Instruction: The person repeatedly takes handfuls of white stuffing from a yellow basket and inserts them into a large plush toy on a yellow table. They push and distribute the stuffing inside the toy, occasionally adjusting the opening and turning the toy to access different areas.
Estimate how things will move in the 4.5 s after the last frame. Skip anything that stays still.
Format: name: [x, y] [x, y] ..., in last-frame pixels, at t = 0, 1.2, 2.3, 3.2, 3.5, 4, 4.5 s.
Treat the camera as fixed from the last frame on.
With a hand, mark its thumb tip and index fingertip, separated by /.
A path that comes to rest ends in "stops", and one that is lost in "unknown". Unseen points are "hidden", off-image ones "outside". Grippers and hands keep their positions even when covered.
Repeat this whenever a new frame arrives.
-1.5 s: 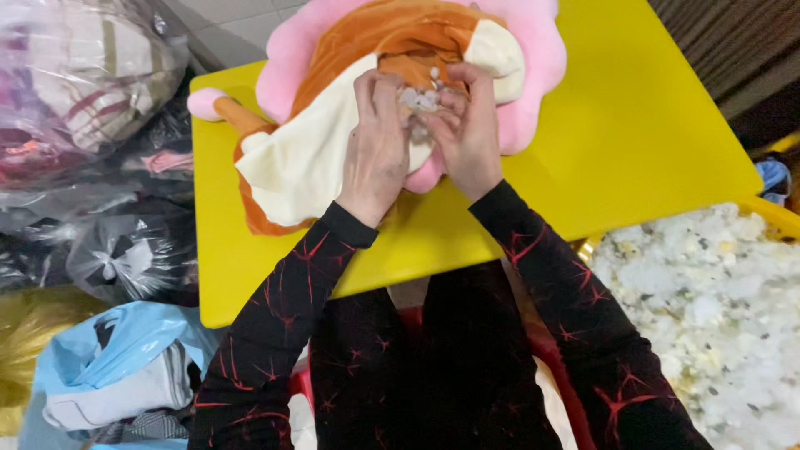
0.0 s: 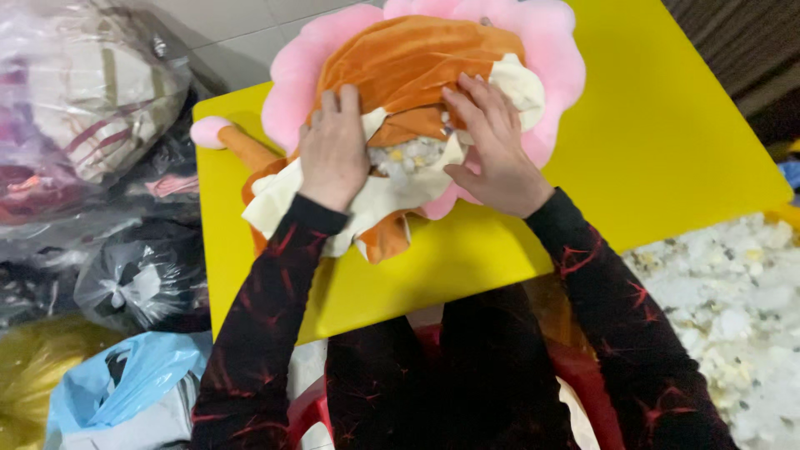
orange plush lion with pink mane: [406, 110] [391, 121] [391, 121] [378, 115] [378, 113] [371, 118] [375, 107]
handful of white stuffing: hidden [784, 361] [503, 158] [379, 128] [355, 142] [364, 175] hidden
left hand: [351, 135]/[348, 94] [766, 340]/[726, 301] [463, 163]/[479, 141] [367, 163]/[364, 161] [338, 171]/[339, 158] [341, 169]/[316, 121] [297, 108]/[296, 86]
right hand: [447, 171]/[445, 89] [790, 375]/outside [510, 193]/[530, 151] [399, 172]/[382, 140] [371, 173]/[355, 152] [379, 189]/[366, 184] [389, 159]/[355, 143]

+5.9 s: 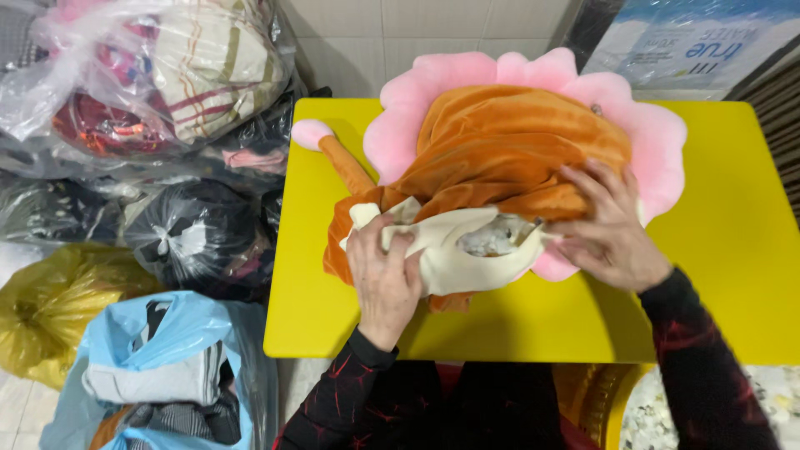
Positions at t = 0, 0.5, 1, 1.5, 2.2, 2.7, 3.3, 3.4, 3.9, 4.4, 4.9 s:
orange plush lion with pink mane: [488, 177] [492, 150] [513, 134] [489, 172] [523, 119] [510, 166] [517, 167] [515, 169] [526, 157] [514, 132] [500, 129]
left hand: [417, 251]/[411, 234] [363, 41]/[370, 9] [425, 35]/[421, 18] [398, 199]/[393, 195] [450, 60]/[406, 16] [432, 204]/[411, 160] [443, 214]/[437, 188] [425, 212]/[430, 196] [401, 112]/[410, 94] [419, 68]/[425, 59] [388, 117]/[390, 103]
right hand: [560, 256]/[547, 231] [593, 148]/[591, 131] [613, 155]/[619, 147] [553, 203]/[567, 180] [641, 152]/[653, 133] [597, 212]/[605, 187] [620, 185]/[618, 164] [583, 230]/[580, 202] [584, 157]/[590, 125] [595, 103]/[604, 97] [575, 164]/[579, 125]

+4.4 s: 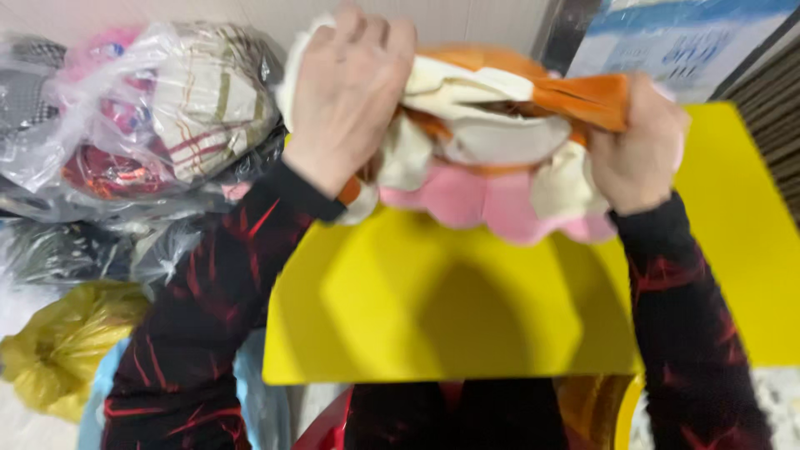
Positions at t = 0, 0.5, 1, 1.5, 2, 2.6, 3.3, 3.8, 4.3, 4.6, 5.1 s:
orange plush lion with pink mane: [488, 138] [469, 138] [466, 204] [464, 199] [466, 215] [463, 221] [473, 200] [480, 221] [498, 209] [482, 232] [495, 203]
left hand: [377, 71]/[382, 60] [343, 132]/[344, 116] [411, 327]/[391, 297] [348, 294]/[341, 281] [391, 254]/[384, 225] [350, 249]/[337, 247] [375, 254]/[371, 230] [420, 235]/[399, 218] [430, 174]/[442, 124] [412, 217]/[386, 195] [429, 131]/[448, 96]
right hand: [581, 94]/[591, 87] [561, 166]/[563, 124] [519, 285]/[522, 246] [456, 286]/[457, 255] [540, 265]/[526, 241] [544, 288]/[531, 257] [547, 305]/[528, 276] [522, 309]/[506, 277] [560, 210]/[563, 214] [534, 233]/[551, 236] [582, 181]/[577, 174]

